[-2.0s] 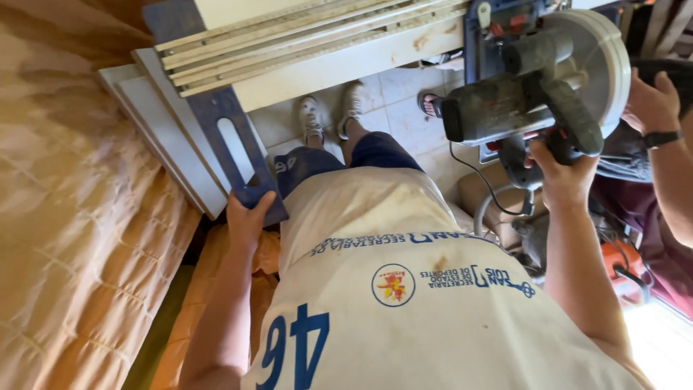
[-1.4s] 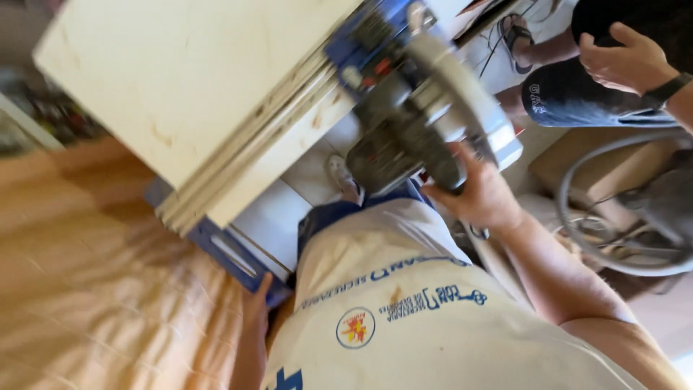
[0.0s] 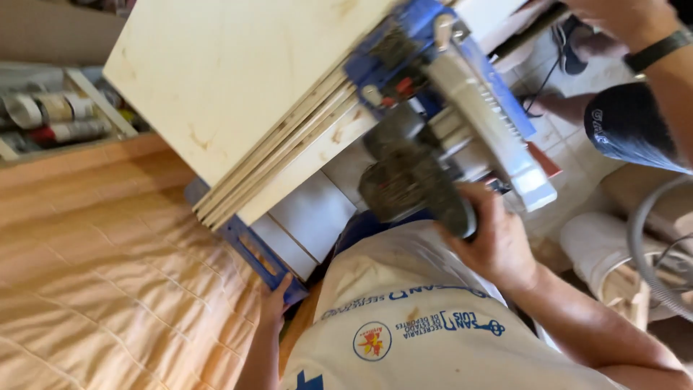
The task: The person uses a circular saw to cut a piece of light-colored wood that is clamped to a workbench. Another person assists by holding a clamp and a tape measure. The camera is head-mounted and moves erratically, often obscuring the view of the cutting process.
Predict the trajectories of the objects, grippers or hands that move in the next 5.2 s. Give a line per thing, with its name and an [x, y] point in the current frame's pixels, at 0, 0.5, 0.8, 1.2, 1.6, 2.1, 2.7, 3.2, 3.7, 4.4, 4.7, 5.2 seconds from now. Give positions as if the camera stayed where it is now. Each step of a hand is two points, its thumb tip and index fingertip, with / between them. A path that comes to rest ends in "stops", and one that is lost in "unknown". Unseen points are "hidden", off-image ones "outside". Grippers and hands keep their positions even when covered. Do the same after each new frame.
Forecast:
gray and black circular saw: [449, 146] [496, 96] [499, 88] [502, 92] [508, 85] [505, 88] [514, 76] [510, 79] [501, 80] [464, 121] [471, 122] [537, 63]
blue and aluminum saw guide rail: [287, 141] [310, 111] [311, 109] [312, 107] [312, 107] [309, 115] [303, 123] [263, 152] [259, 152] [196, 135] [204, 138] [268, 199]
left hand: [289, 273]/[282, 273] [318, 258]/[302, 255] [318, 254]/[294, 252] [317, 251]/[288, 250] [321, 250]/[290, 249] [323, 250]/[286, 254] [321, 247]/[293, 249] [316, 244]/[283, 247] [317, 241]/[283, 244] [262, 244]/[212, 247] [276, 243]/[228, 247] [320, 242]/[286, 244]
right hand: [440, 228]/[465, 188] [521, 140]/[561, 120] [542, 124]/[541, 109] [543, 124]/[570, 105] [537, 126]/[573, 106] [521, 122]/[566, 111] [552, 100]/[563, 105] [545, 98]/[562, 86] [539, 94]/[557, 83] [485, 135]/[507, 123] [502, 131]/[522, 118] [582, 69]/[595, 89]

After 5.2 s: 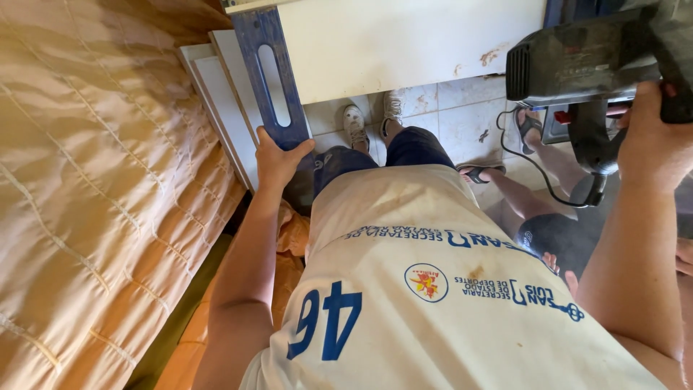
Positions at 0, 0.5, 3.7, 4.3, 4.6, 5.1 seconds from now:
gray and black circular saw: [617, 60] [637, 69] hidden [621, 128] [601, 121] [586, 129]
blue and aluminum saw guide rail: [265, 60] outside outside outside stops
left hand: [313, 140]/[259, 126] [313, 144]/[259, 130] [294, 137]/[259, 123] [284, 162]/[233, 146] [281, 167]/[251, 156] [280, 169]/[248, 157]
right hand: [648, 84]/[644, 107] [653, 89]/outside unknown

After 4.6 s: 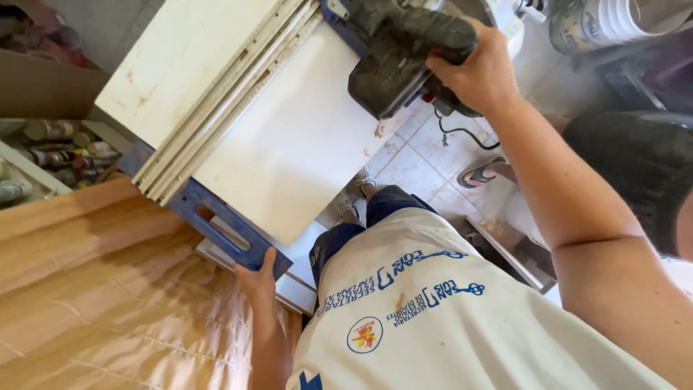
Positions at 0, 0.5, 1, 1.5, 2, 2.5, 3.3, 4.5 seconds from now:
gray and black circular saw: [428, 52] [428, 63] [416, 64] [431, 61] [396, 84] [377, 97] [367, 97] [443, 60]
blue and aluminum saw guide rail: [240, 95] [235, 96] [233, 84] [223, 101] [222, 128] [209, 131] [201, 134] [244, 121]
left hand: [271, 246]/[250, 255] [273, 248]/[250, 257] [269, 244]/[252, 245] [254, 250]/[238, 260] [318, 181]/[295, 160] [337, 142]/[310, 137] [312, 158]/[297, 150] [295, 253]/[309, 240]
right hand: [432, 55]/[434, 44] [426, 71]/[433, 54] [422, 62]/[445, 35] [422, 97]/[415, 76] [377, 114]/[383, 124] [376, 122]/[366, 119] [362, 121]/[366, 125] [432, 95]/[441, 59]

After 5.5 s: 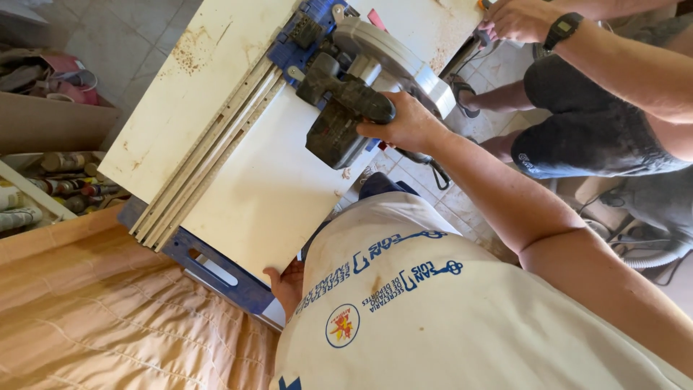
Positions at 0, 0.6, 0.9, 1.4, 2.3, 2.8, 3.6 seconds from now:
gray and black circular saw: [374, 97] [371, 104] [374, 105] [370, 102] [374, 91] [369, 91] [282, 88]
left hand: [263, 266]/[288, 255] [262, 271]/[286, 264] [263, 268]/[293, 259] [172, 9]/outside [399, 130]/[385, 117] [384, 118]/[388, 106] [288, 128]/[301, 117]
right hand: [356, 129]/[369, 123] [363, 138]/[375, 133] [363, 141]/[375, 135] [355, 143]/[365, 131] [422, 126]/[426, 105] [492, 46]/[495, 37] outside

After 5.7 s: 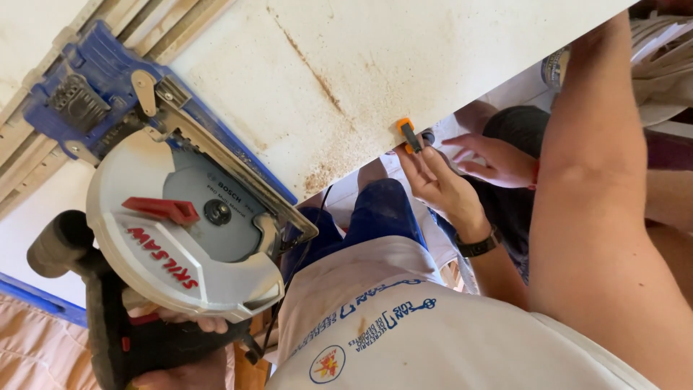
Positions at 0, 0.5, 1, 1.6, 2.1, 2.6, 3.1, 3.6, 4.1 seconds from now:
gray and black circular saw: hidden hidden hidden [169, 243] [217, 208] [196, 206] [166, 204] [272, 241] [307, 233]
blue and aluminum saw guide rail: [33, 152] [33, 152] [33, 152] [33, 152] [33, 152] [33, 152] [33, 152] [33, 152] [142, 158]
right hand: [423, 151]/[401, 135] [427, 139]/[399, 128] [420, 148]/[402, 143] [429, 117]/[427, 119] [461, 212]/[449, 203] [288, 299]/[288, 282] [246, 309]/[240, 272] [281, 333]/[282, 271] [322, 322]/[324, 279]

